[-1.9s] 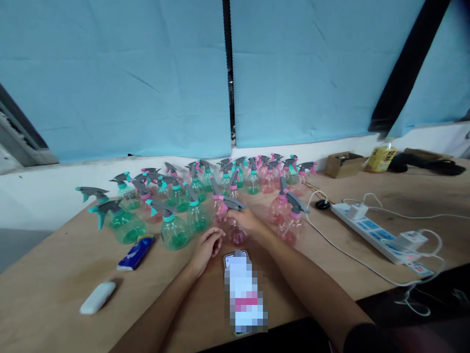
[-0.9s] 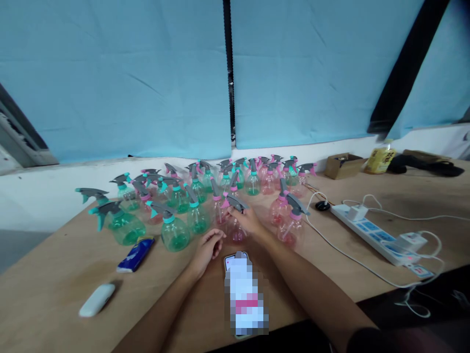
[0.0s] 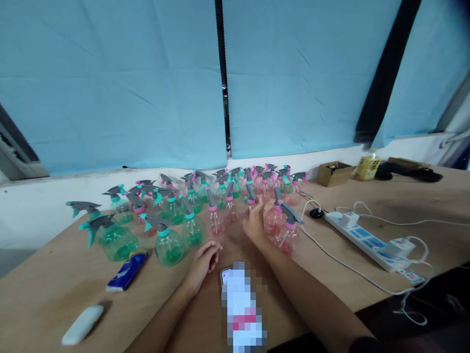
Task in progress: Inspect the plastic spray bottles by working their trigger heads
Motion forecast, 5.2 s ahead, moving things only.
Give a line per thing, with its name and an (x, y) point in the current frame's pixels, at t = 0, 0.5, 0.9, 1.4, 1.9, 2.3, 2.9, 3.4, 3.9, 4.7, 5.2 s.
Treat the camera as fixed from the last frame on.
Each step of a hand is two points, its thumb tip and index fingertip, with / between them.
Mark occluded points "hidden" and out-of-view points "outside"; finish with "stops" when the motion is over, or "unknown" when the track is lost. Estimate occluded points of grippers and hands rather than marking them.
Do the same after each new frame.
pink spray bottle with grey trigger head: (287, 235) (287, 235) (287, 235) (238, 234) (230, 236) (232, 237) (231, 238) (231, 238) (230, 238) (226, 237) (207, 241)
left hand: (219, 244)/(220, 252) (219, 245)/(221, 252) (220, 246)/(222, 252) (220, 246)/(222, 253) (220, 246)/(221, 254) (219, 247)/(222, 253) (220, 246)/(222, 254) (220, 249)/(221, 256) (221, 248)/(220, 255) (219, 250)/(220, 262) (235, 268)/(232, 276)
right hand: (248, 217)/(256, 197) (242, 212)/(256, 193) (285, 206)/(291, 191) (236, 217)/(232, 208) (222, 225)/(217, 222) (225, 228)/(219, 229) (225, 229)/(221, 231) (224, 229)/(219, 231) (224, 229)/(219, 232) (222, 228)/(219, 228) (211, 239)/(207, 229)

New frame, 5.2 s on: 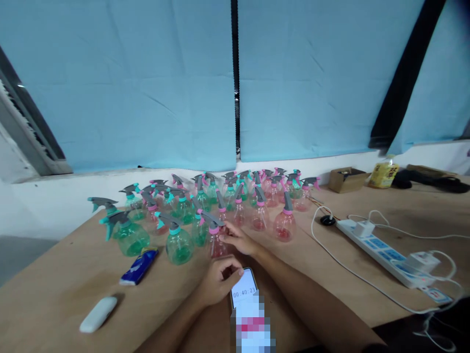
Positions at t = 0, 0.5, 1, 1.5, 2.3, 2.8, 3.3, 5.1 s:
pink spray bottle with grey trigger head: (217, 241) (182, 268) (170, 269) stops
pink spray bottle with grey trigger head: (286, 221) (286, 221) (287, 218) (273, 231) (234, 243) (233, 242) (235, 243) (247, 237)
left hand: (243, 269)/(240, 277) (219, 242)/(226, 250) (213, 239)/(215, 252) (220, 241)/(220, 254) (209, 238)/(210, 247) stops
right hand: (220, 239)/(217, 230) (230, 227)/(225, 236) (279, 210)/(294, 193) (265, 218)/(266, 208) (224, 230)/(221, 230) (224, 231)/(217, 224) (227, 231)/(225, 232) (242, 223)/(242, 225)

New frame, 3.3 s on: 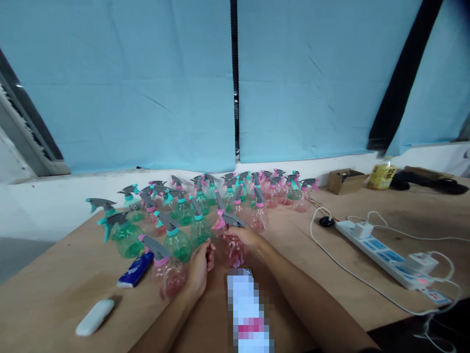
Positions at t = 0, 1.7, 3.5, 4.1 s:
pink spray bottle with grey trigger head: (234, 244) (247, 239) (286, 217) (286, 217)
right hand: (227, 232)/(224, 233) (241, 224)/(241, 226) (254, 231)/(252, 208) (254, 228)/(257, 214)

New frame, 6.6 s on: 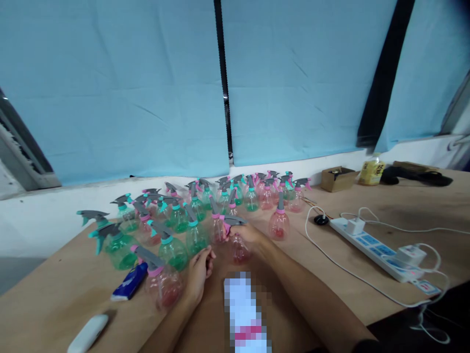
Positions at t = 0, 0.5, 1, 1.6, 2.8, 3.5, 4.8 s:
pink spray bottle with grey trigger head: (239, 242) (239, 242) (238, 242) (240, 234) (261, 213) stops
pink spray bottle with grey trigger head: (233, 209) (233, 209) (233, 209) (233, 209) (233, 209) (233, 209) (240, 240)
right hand: (231, 233)/(224, 234) (231, 233)/(225, 233) (230, 233)/(224, 232) (234, 221)/(233, 222) (256, 212)/(267, 197) (228, 224)/(227, 209) (234, 229)/(227, 228)

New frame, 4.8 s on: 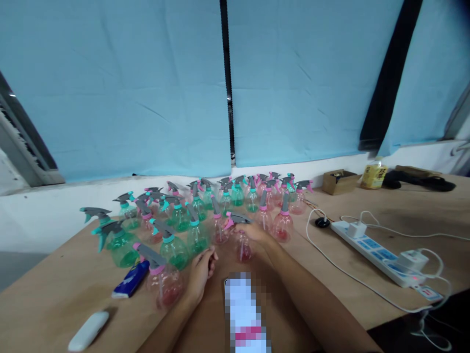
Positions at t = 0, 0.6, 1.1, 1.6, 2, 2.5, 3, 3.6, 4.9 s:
pink spray bottle with grey trigger head: (243, 240) (243, 242) (243, 242) (242, 242) (241, 241) (241, 240) (241, 230) (242, 218) (240, 213)
right hand: (236, 230)/(229, 228) (235, 230)/(232, 231) (235, 231)/(233, 232) (234, 230)/(232, 231) (234, 230)/(232, 231) (233, 229)/(231, 229) (239, 226)/(242, 209) (240, 221)/(247, 206) (223, 243)/(217, 226)

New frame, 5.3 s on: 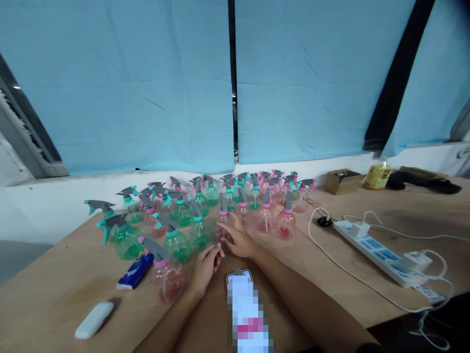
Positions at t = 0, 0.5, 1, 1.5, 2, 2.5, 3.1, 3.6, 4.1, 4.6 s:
pink spray bottle with grey trigger head: (224, 221) (228, 223) (238, 231) (241, 239) (241, 239) (242, 240) (241, 241) (240, 240) (240, 240) (237, 237)
right hand: (224, 240)/(218, 224) (226, 236)/(224, 228) (232, 221)/(243, 228) (234, 230)/(227, 223) (236, 231)/(228, 229) (237, 230)/(231, 230) (235, 231)/(228, 230) (234, 231)/(228, 230) (233, 230)/(228, 230) (230, 227)/(225, 220)

